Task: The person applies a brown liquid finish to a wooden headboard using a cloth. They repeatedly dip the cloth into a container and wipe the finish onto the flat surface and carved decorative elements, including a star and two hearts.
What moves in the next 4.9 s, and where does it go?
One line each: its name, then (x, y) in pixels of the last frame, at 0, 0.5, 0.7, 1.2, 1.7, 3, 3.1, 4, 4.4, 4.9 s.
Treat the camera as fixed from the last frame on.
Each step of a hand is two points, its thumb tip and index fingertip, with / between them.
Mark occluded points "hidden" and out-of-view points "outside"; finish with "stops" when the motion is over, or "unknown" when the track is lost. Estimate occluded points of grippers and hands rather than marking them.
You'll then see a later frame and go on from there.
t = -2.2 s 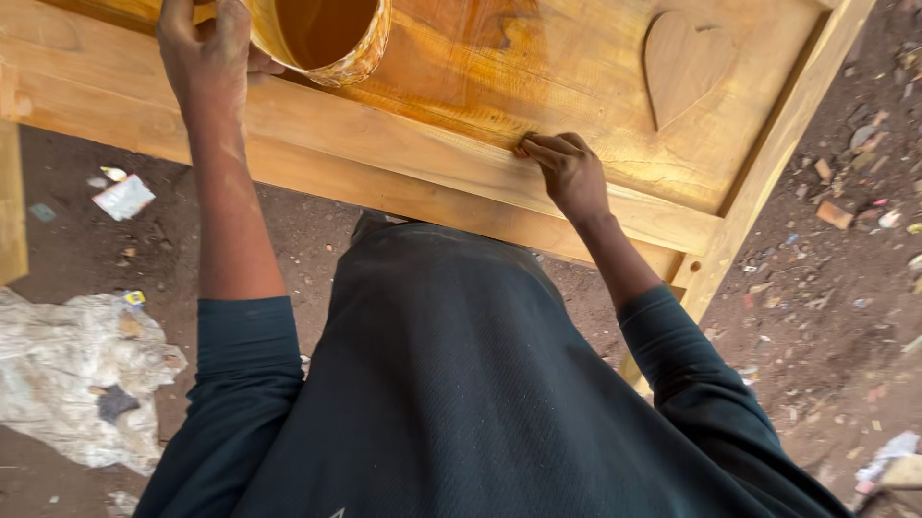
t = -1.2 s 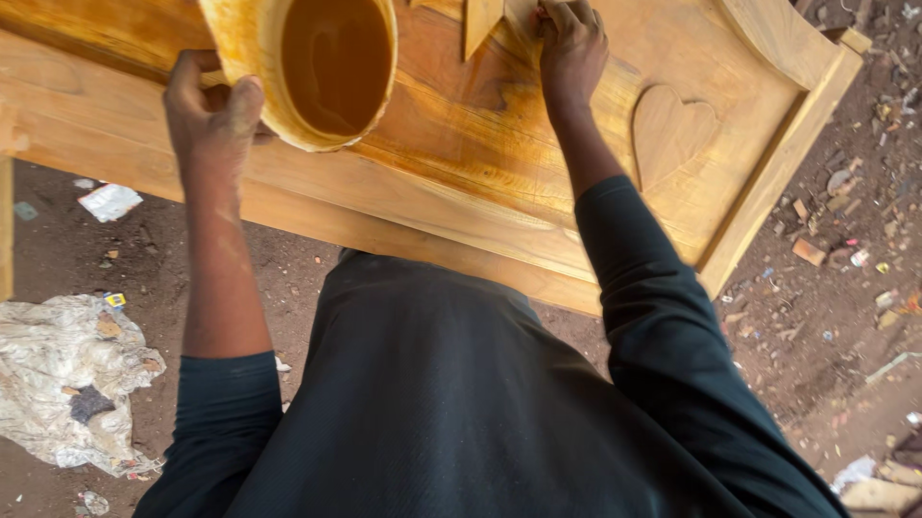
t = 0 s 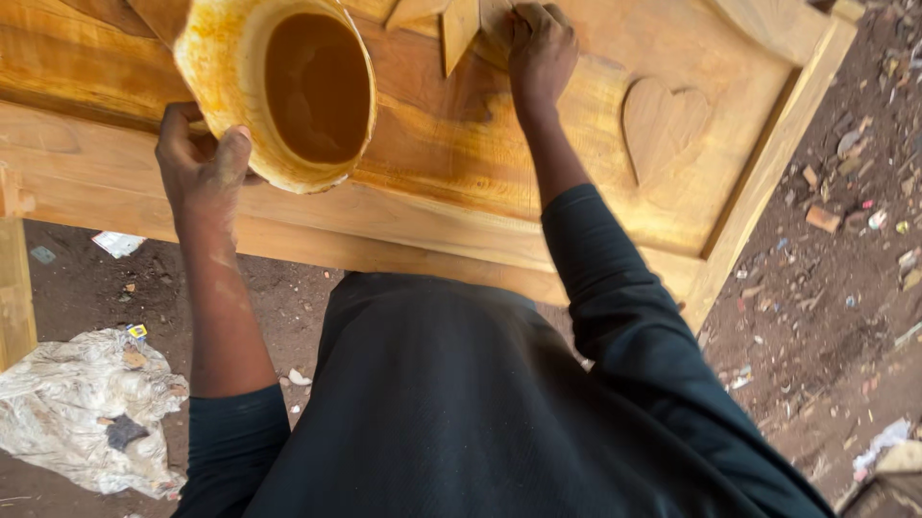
stained plastic jug: (282, 86) (282, 99) (282, 99) (280, 86) (287, 112) (295, 88) (301, 85) (433, 101) (419, 116) (441, 110)
small dark wadded cloth: (516, 20) (512, 34) (518, 72) (523, 201) (542, 69) (545, 192) (544, 187) (532, 158) (414, 83) (424, 58)
left hand: (245, 126)/(221, 108) (242, 131)/(220, 113) (242, 130)/(223, 116) (235, 110)/(217, 91) (238, 127)/(222, 109) (286, 129)/(246, 99) (284, 130)/(252, 100) (381, 154)/(351, 103) (390, 153)/(346, 99) (412, 157)/(356, 102)
right hand: outside/(520, 5) (520, 30)/(515, 30) (524, 72)/(522, 73) (533, 192)/(521, 189) (551, 54)/(539, 57) (540, 195)/(544, 186) (543, 191)/(542, 183) (549, 158)/(539, 132) (413, 87)/(408, 67) (420, 68)/(414, 38)

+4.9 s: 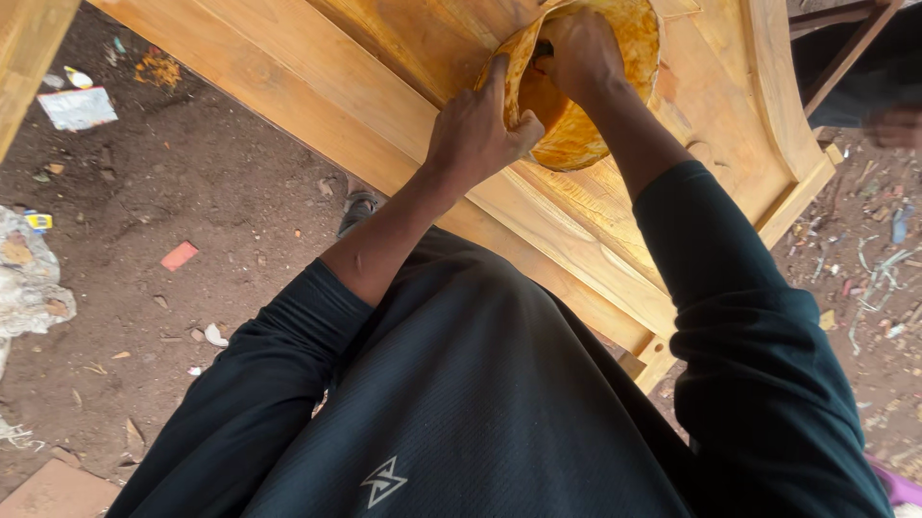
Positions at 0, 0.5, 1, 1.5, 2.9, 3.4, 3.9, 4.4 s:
stained plastic jug: (573, 89) (572, 87) (568, 83) (561, 100) (433, 59) (467, 46) (453, 49) (447, 66)
small dark wadded cloth: (543, 50) (543, 65) (587, 90) (647, 124) (553, 217) (651, 294) (674, 263) (698, 231)
left hand: (528, 120)/(497, 54) (526, 120)/(498, 54) (520, 118)/(493, 53) (510, 117)/(485, 52) (371, 87)/(348, 39) (414, 91)/(401, 37) (404, 91)/(372, 41) (408, 98)/(370, 42)
right hand: (536, 58)/(543, 30) (533, 65)/(546, 49) (533, 59)/(546, 36) (651, 142)/(667, 116) (550, 236)/(546, 222) (652, 298)/(642, 288) unknown

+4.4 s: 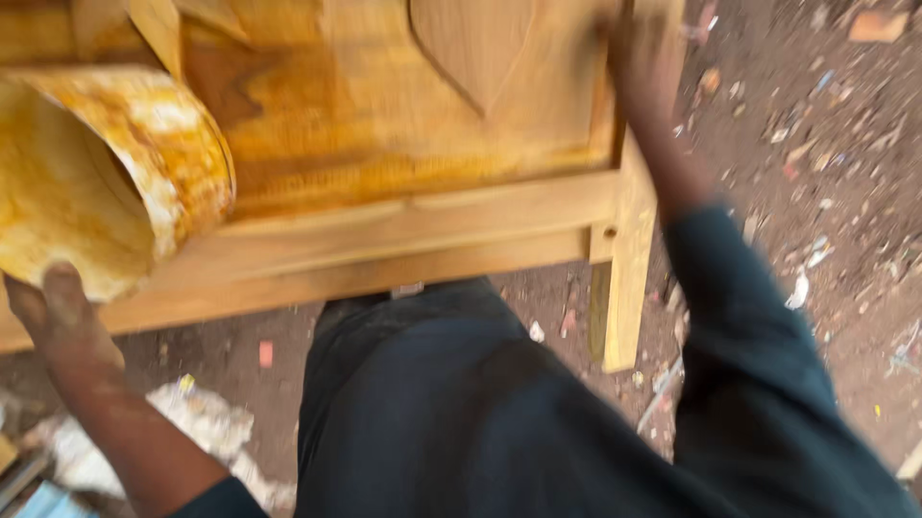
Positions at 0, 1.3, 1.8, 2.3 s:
stained plastic jug: (108, 180) (129, 184) (158, 192) (149, 198)
small dark wadded cloth: (605, 29) outside outside outside
left hand: (68, 271)/(10, 246) (106, 253)/(93, 225) (138, 261)/(115, 231) (131, 268)/(102, 239)
right hand: (615, 79)/(597, 52) outside unknown

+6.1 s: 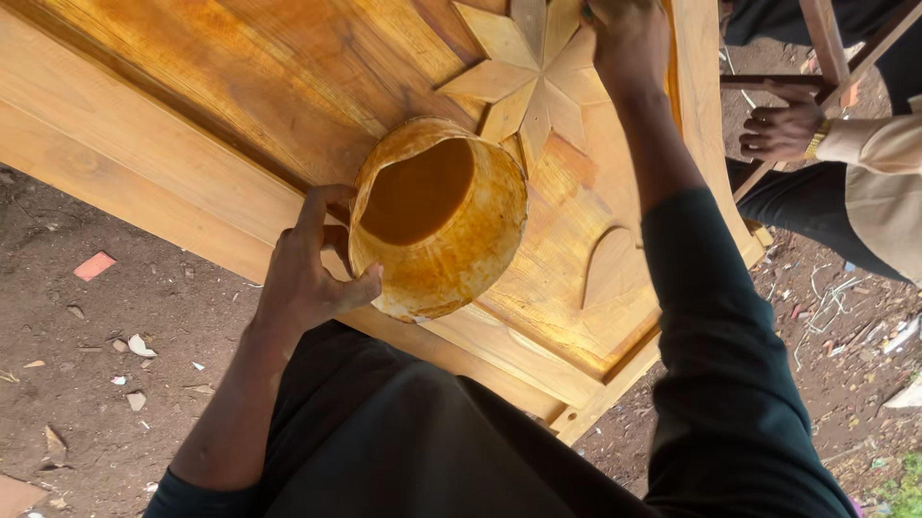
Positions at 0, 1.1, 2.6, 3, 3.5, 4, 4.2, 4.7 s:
small dark wadded cloth: hidden hidden outside outside outside outside outside (576, 236)
left hand: (378, 271)/(352, 193) (379, 274)/(353, 194) (392, 267)/(356, 190) (389, 268)/(356, 191) (391, 267)/(356, 193) (388, 267)/(355, 194) (390, 264)/(353, 192) (385, 243)/(342, 165)
right hand: (600, 3)/(596, 5) outside outside outside outside outside outside (597, 237)/(587, 213)

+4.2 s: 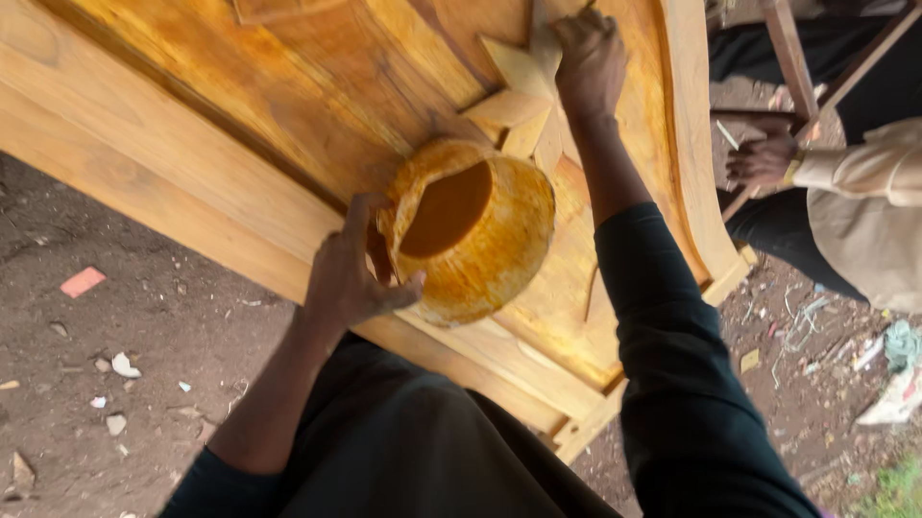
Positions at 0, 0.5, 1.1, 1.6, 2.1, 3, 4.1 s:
stained plastic jug: (465, 233) (467, 219) (469, 197) (470, 205) (465, 208) (464, 214) (464, 218)
small dark wadded cloth: (573, 20) (583, 253) (531, 267) (508, 267) (482, 259) (478, 259) (525, 285)
left hand: (420, 275)/(388, 207) (415, 256)/(378, 181) (412, 232)/(390, 189) (419, 236)/(392, 188) (414, 230)/(386, 177) stops
right hand: (579, 25)/(568, 22) (602, 254)/(593, 231) (537, 281)/(553, 243) (517, 267)/(524, 244) (483, 261)/(488, 246) (486, 265)/(489, 243) (534, 291)/(522, 273)

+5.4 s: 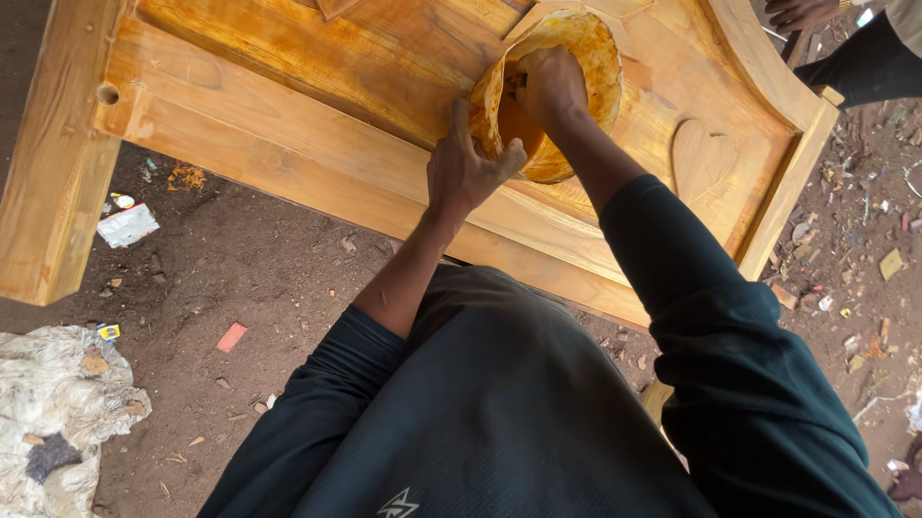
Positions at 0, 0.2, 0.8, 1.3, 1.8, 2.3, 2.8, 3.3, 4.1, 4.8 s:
stained plastic jug: (547, 98) (545, 99) (546, 102) (545, 102) (543, 108) (514, 110) (488, 121) (479, 115) (470, 113) (487, 119)
small dark wadded cloth: (516, 82) (518, 77) (526, 79) (534, 80) (633, 93) (667, 153) (649, 160) (632, 165) (610, 136) (594, 43)
left hand: (520, 145)/(474, 105) (522, 148)/(472, 104) (526, 152)/(479, 111) (525, 153)/(480, 111) (510, 152)/(472, 114) (482, 153)/(454, 113) (478, 155)/(435, 119) (476, 157)/(414, 112) (457, 162)/(410, 117) (473, 157)/(429, 116)
right hand: (525, 81)/(520, 64) (525, 77)/(521, 63) (529, 83)/(528, 83) (526, 84)/(528, 71) (638, 100)/(643, 78) (661, 147)/(656, 147) unknown

